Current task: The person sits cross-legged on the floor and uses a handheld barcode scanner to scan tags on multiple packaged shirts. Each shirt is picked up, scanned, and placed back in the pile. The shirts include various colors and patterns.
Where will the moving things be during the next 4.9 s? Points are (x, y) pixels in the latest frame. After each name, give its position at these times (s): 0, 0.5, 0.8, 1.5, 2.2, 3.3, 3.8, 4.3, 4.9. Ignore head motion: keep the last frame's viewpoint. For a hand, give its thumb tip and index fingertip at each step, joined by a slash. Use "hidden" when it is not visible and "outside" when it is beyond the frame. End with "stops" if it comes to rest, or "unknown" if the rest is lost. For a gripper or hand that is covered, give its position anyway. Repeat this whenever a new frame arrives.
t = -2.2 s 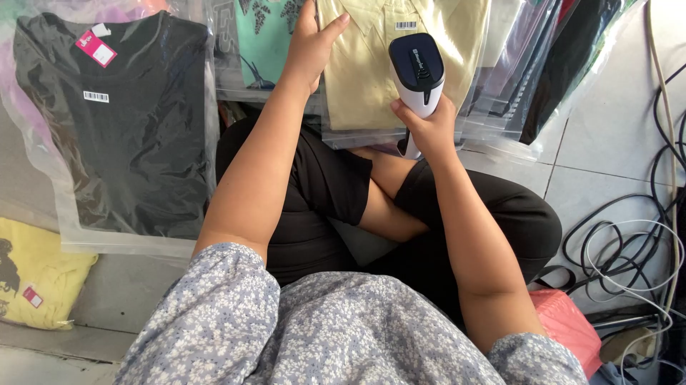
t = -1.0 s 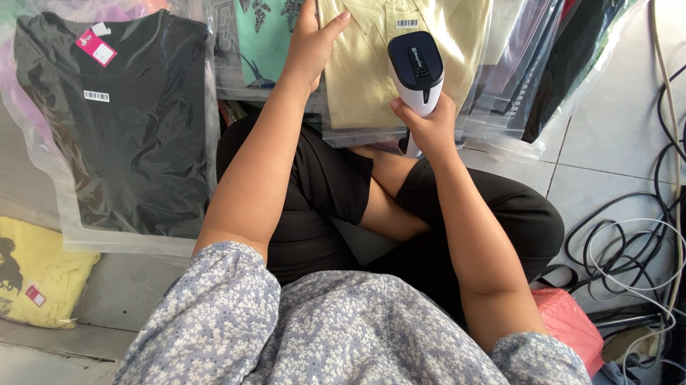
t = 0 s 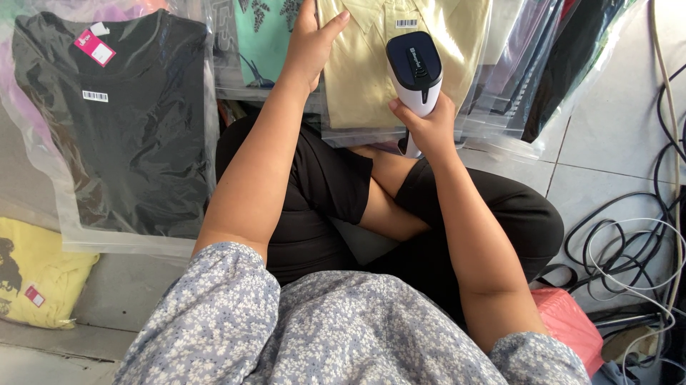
white and black handheld barcode scanner: (415, 71) (414, 71) (414, 71) (418, 89) (490, 89) (462, 78) (450, 79) (472, 66) (589, 76)
bagged pale yellow collared shirt: (399, 47) (399, 48) (399, 48) (403, 44) (261, 44) (112, 105) (87, 105) stops
bagged white T-shirt with dark panels: (503, 32) (503, 32) (503, 32) (503, 32) (503, 32) (503, 32) (503, 32) (503, 32) (478, 51)
left hand: (344, 18)/outside (343, 20)/outside (344, 18)/outside (349, 21)/outside (172, 13)/(178, 18) (120, 103)/(63, 73) (348, 16)/outside (375, 41)/(385, 22) (384, 52)/(385, 26)
right hand: (395, 105)/(406, 97) (394, 106)/(406, 96) (394, 107)/(406, 97) (400, 122)/(405, 108) (484, 92)/(473, 99) (436, 98)/(468, 85) (426, 108)/(461, 80) (435, 85)/(448, 84) (604, 104)/(570, 82)

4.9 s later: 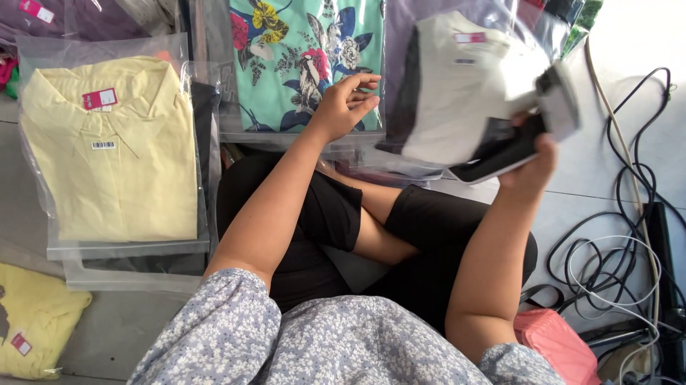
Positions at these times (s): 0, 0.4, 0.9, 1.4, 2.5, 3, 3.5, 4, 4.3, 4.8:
white and black handheld barcode scanner: (544, 115) (555, 111) (482, 108) (446, 103) (404, 108) stops
bagged white T-shirt with dark panels: (456, 96) (455, 142) (402, 93) (389, 93) (383, 91) stops
left hand: (379, 99)/(379, 79) (373, 92)/(400, 133) (345, 70)/(351, 64) (352, 63)/(354, 65) (333, 55)/(343, 54) (344, 62)/(344, 62) stops
right hand: (559, 137)/(531, 120) (570, 154)/(531, 150) (466, 130)/(468, 119) (427, 128)/(430, 117) (388, 133)/(395, 128) stops

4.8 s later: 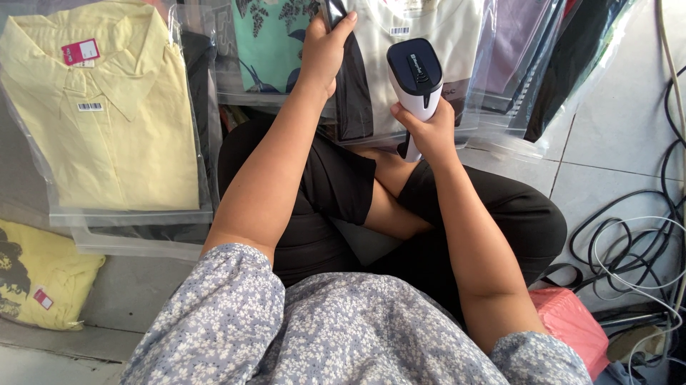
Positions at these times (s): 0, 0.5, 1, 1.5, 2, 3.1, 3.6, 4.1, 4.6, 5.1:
left hand: (349, 20)/(351, 21) (349, 19)/(351, 20) (350, 17)/(351, 18) (350, 18)/(352, 18) (351, 17)/(352, 16) (356, 19)/(351, 22) (352, 19)/(350, 12) (353, 19)/(351, 17) (345, 11)/(350, 10) (343, 10)/(345, 2)

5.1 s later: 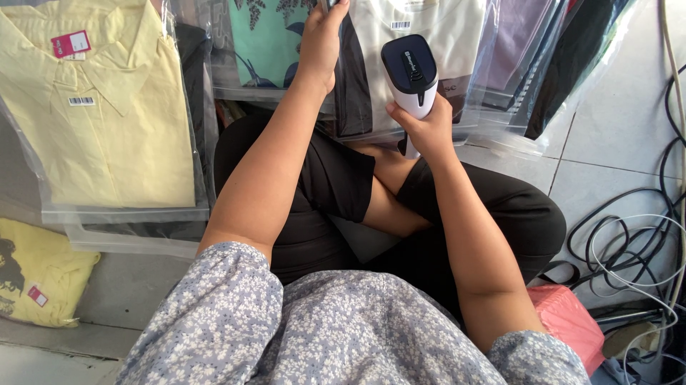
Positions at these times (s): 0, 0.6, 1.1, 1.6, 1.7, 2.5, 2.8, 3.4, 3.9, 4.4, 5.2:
white and black handheld barcode scanner: (411, 75) (410, 75) (410, 76) (409, 76) (408, 75) (482, 74) (482, 78) (496, 77) (474, 81) (468, 81) (476, 77)
bagged white T-shirt with dark panels: (397, 52) (397, 52) (397, 52) (397, 52) (396, 52) (406, 73) (404, 79) (74, 121) (97, 153) stops
left hand: (343, 6)/outside (348, 21)/(348, 17) (350, 20)/(350, 17) (344, 7)/outside (342, 7)/outside (357, 60)/(356, 32) (357, 71)/(350, 33) outside (94, 75)/(14, 50) (371, 74)/(386, 46) (367, 52)/(378, 36)
right hand: (391, 109)/(404, 94) (392, 110)/(405, 94) (392, 109)/(404, 96) (391, 110)/(403, 97) (391, 109)/(403, 95) (457, 87)/(464, 79) (457, 94)/(457, 87) (475, 91)/(478, 82) (451, 100)/(456, 94) (428, 106)/(470, 91) (437, 96)/(478, 82)

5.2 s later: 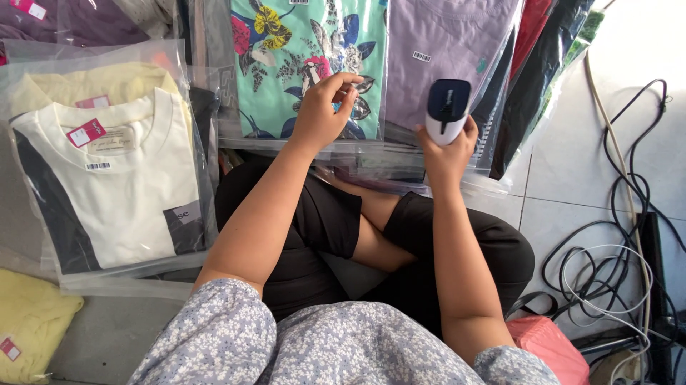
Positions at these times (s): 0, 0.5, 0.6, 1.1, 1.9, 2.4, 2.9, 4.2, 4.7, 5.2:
white and black handheld barcode scanner: (447, 111) (461, 108) (461, 106) (539, 119) (484, 125) (494, 108) (422, 117) (409, 121) stops
bagged lilac shirt: (439, 59) (439, 59) (441, 62) (464, 66) (389, 87) (389, 86) (379, 80) (380, 74) stops
left hand: (355, 92)/(364, 80) (357, 92)/(364, 80) (358, 92)/(365, 80) (364, 89)/(367, 70) (315, 67)/(329, 53) (336, 73)/(339, 63) (323, 63)/(321, 48) (317, 56)/(322, 45) stops
right hand: (416, 127)/(449, 115) (444, 126)/(447, 117) (445, 125)/(446, 117) (556, 132)/(545, 98) (488, 159)/(478, 124) (473, 126)/(477, 110) (410, 144)/(411, 133) (398, 143)/(402, 137) stops

